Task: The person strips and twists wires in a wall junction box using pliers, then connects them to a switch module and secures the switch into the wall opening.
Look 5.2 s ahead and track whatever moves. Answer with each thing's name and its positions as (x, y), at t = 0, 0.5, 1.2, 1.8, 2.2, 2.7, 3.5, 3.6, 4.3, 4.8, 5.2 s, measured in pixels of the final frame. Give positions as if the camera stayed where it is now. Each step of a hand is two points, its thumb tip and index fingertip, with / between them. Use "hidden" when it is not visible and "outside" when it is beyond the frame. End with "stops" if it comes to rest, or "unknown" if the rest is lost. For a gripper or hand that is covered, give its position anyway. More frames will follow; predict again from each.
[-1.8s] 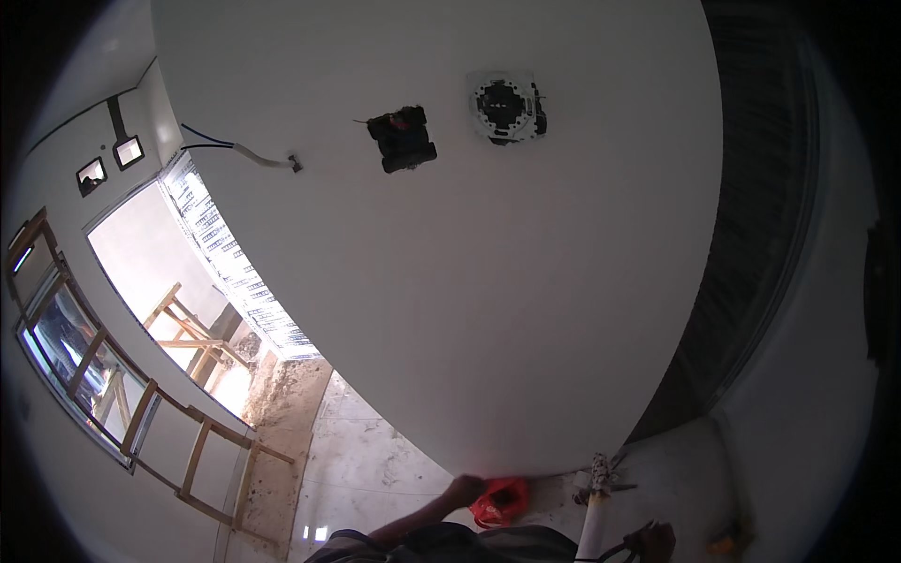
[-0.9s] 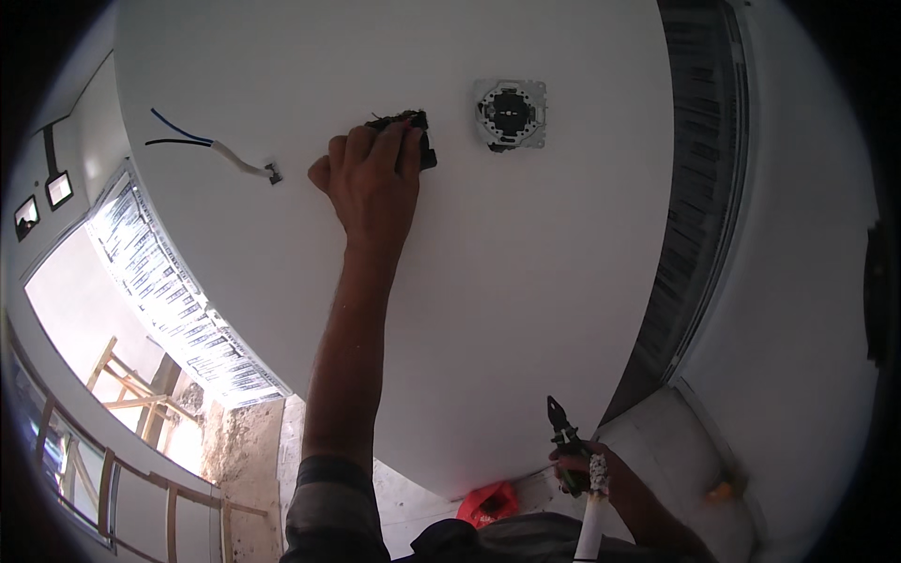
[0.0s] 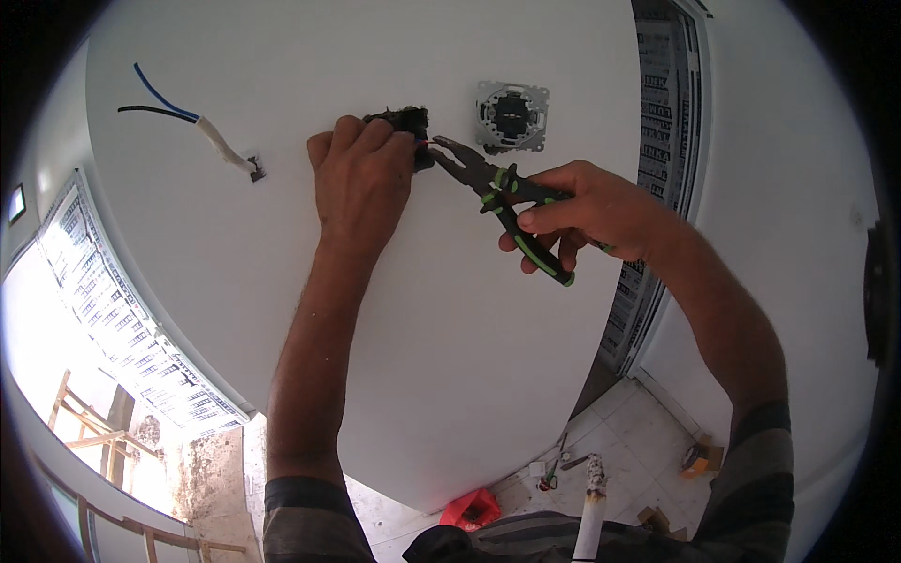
green and black pliers: (498, 190) (501, 181) (518, 151) (524, 188) (517, 193) (520, 145) (543, 126) (562, 121) (502, 194) (513, 187) (528, 164)
red wire: (421, 144) (427, 144) (433, 138) (435, 141) (439, 148) (434, 131) (432, 132) (426, 128) (431, 143) (437, 155) (438, 125)
blue wire: hidden (422, 138) (427, 138) (427, 138) (430, 145) (426, 131) hidden hidden hidden (424, 155) (427, 156)
right hand: (522, 219)/(508, 217) (525, 207)/(516, 216) (569, 172)/(560, 145) (539, 221)/(531, 222) (528, 228)/(526, 228) (569, 161)/(551, 126) (592, 147)/(573, 111) (595, 160)/(580, 128) (520, 214)/(503, 233) (545, 218)/(537, 198) (553, 197)/(549, 180)

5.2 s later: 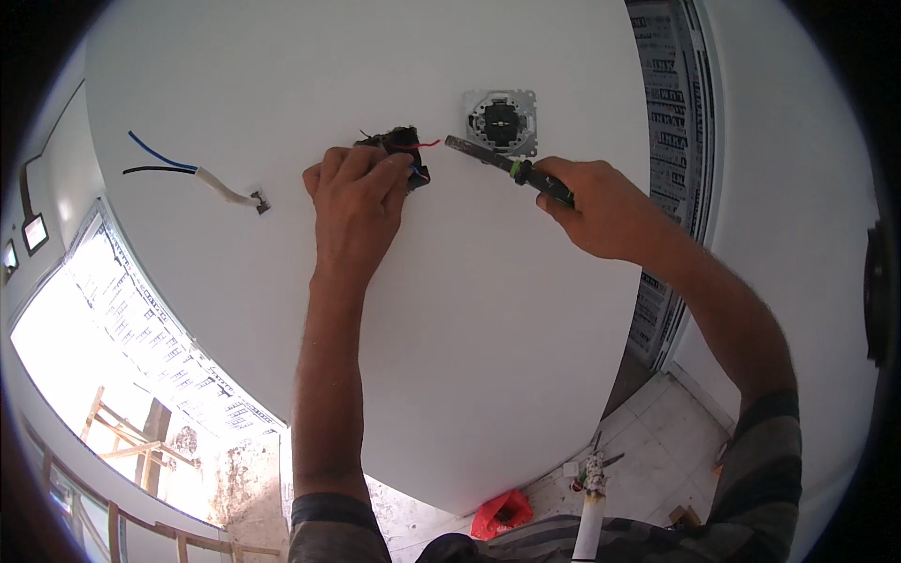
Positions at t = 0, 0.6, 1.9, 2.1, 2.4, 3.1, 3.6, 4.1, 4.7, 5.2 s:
green and black pliers: (517, 169) (500, 228) (486, 239) (472, 240) (462, 247) (464, 247) (481, 242) (518, 165) (517, 172) (522, 185)
left hand: (403, 171)/(407, 159) (405, 177)/(409, 163) (406, 172)/(409, 162) (402, 174)/(406, 162) (396, 176)/(403, 161) (396, 179)/(404, 165) (401, 177)/(404, 162) (413, 155)/(409, 140) (415, 154)/(407, 145) (414, 155)/(405, 148)
right hand: (544, 199)/(541, 182) (514, 260)/(514, 263) (500, 261)/(472, 265) (491, 265)/(457, 269) (478, 271)/(437, 275) (471, 271)/(450, 287) (489, 265)/(485, 275) (543, 197)/(542, 185) (552, 200)/(558, 190) (539, 217)/(548, 224)

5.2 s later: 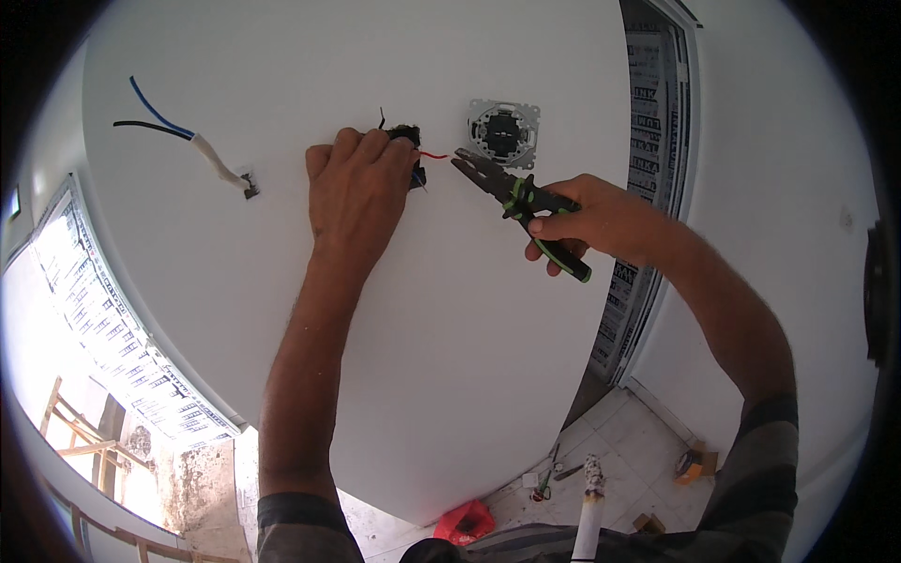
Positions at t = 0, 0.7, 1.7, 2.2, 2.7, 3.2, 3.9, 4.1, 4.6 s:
green and black pliers: (517, 197) (507, 193) (508, 173) (519, 199) (505, 197) (503, 205) (518, 207) (514, 209) (523, 183)
right hand: (532, 229)/(537, 237) (520, 224)/(535, 233) (538, 210)/(553, 201) (538, 231)/(522, 226) (520, 222)/(519, 230) (511, 229)/(515, 243) (527, 235)/(529, 238) (522, 232)/(527, 238) (541, 208)/(568, 218)

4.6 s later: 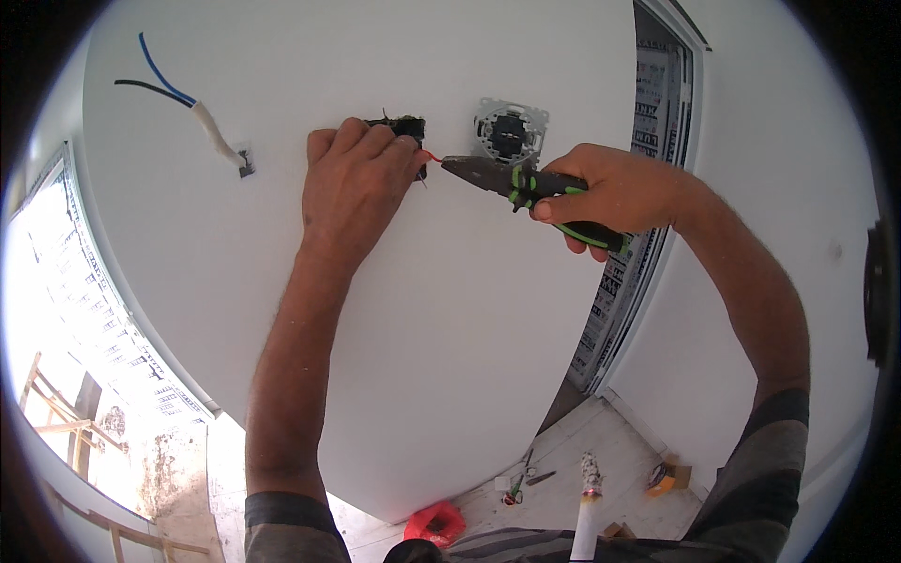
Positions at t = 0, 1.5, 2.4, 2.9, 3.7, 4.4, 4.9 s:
green and black pliers: (522, 184) (534, 415) (529, 446) (527, 461) (543, 440) (553, 529) (532, 446)
red wire: (432, 158) (424, 135) stops
black wire: (386, 118) (362, 126) (359, 124) (364, 122) (364, 122) (364, 122) (373, 115)
left hand: (423, 160)/(410, 148) (367, 136)/(346, 135) (362, 143)/(352, 133) (359, 229)/(358, 219) (452, 461)/(450, 459) (405, 418)/(402, 413) (365, 131)/(363, 124)
right hand: (538, 211)/(563, 223) (539, 428)/(530, 428) (529, 457)/(524, 459) (523, 473)/(518, 474) (551, 455)/(525, 444) (543, 536)/(543, 538) (525, 461)/(523, 459)

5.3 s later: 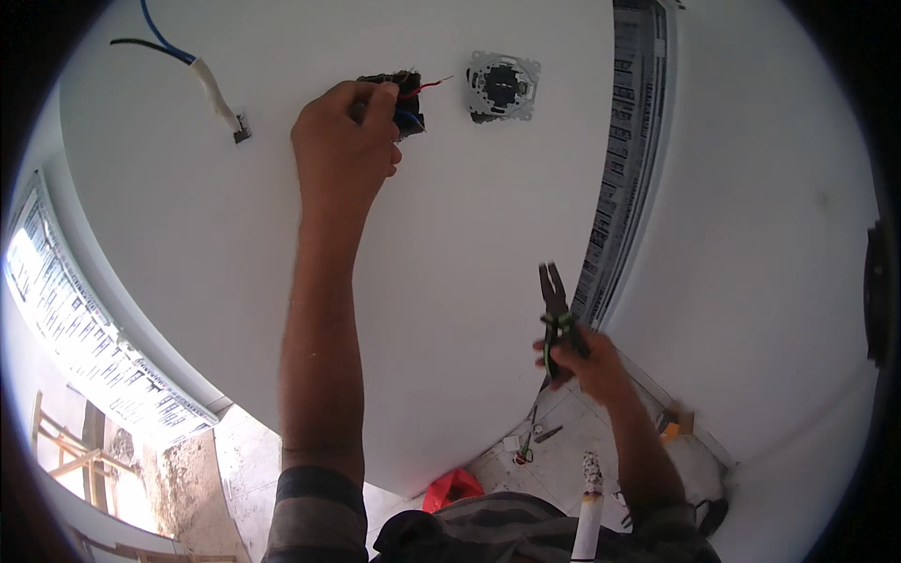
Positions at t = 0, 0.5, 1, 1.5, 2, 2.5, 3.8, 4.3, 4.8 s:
green and black pliers: (560, 324) (504, 95) (485, 91) (549, 320) (568, 327) (515, 85) (491, 73) (532, 69) (515, 105)
black wire: (391, 82) (425, 74) (418, 72) (413, 73) (427, 77) (421, 69) (415, 71) (408, 76) (417, 71)
left hand: (390, 86)/(392, 101) (401, 82)/(400, 103) (392, 78)/(397, 98) (393, 79)/(391, 89) (410, 78)/(411, 91) (408, 76)/(404, 84) (406, 77)/(408, 86) (408, 77)/(407, 91) (436, 90)/(434, 87)
right hand: (553, 346)/(545, 323) (497, 139)/(512, 131) (478, 130)/(500, 131) (545, 347)/(555, 324) (563, 349)/(551, 336) (514, 125)/(520, 121) (492, 108)/(509, 107) (515, 97)/(527, 109) (509, 137)/(516, 150)

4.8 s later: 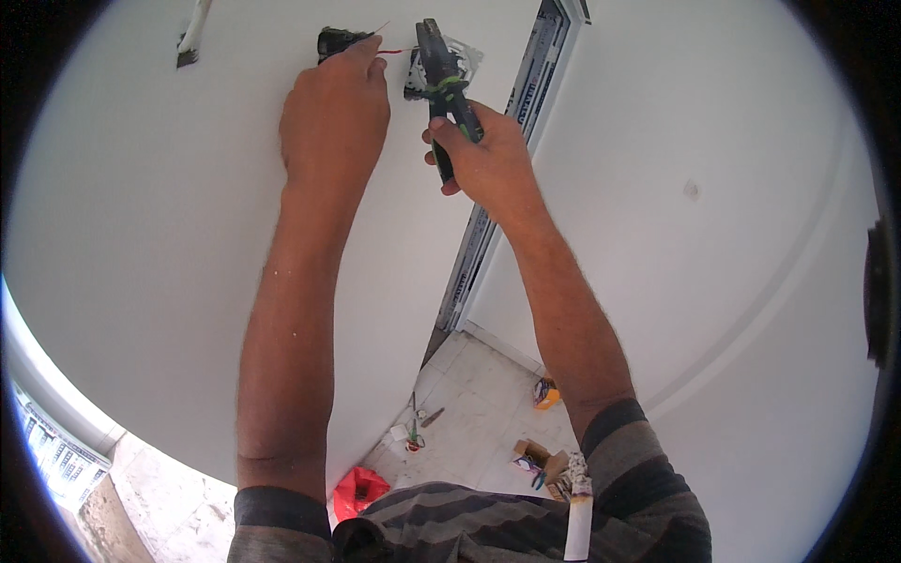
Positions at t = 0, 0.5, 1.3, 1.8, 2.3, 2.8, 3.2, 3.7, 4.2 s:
green and black pliers: (448, 89) (426, 92) (400, 78) (403, 77) (405, 76) (407, 76) (408, 69) (538, 81) (510, 510)
red wire: (391, 52) (379, 58) (368, 53) (371, 53) (374, 53) (375, 53) (375, 49) (358, 52) hidden
left hand: (374, 60)/(366, 58) (366, 55)/(349, 61) (355, 52)/(337, 62) (359, 52)/(341, 62) (360, 52)/(344, 62) (361, 52)/(345, 63) (361, 49)/(346, 59) (348, 59)/(344, 64) (326, 417)/(327, 411)
right hand: (437, 119)/(436, 133) (418, 118)/(416, 131) (396, 108)/(396, 119) (400, 107)/(405, 120) (405, 107)/(403, 115) (407, 105)/(407, 114) (403, 101)/(410, 105) (511, 80)/(504, 81) (500, 517)/(499, 524)

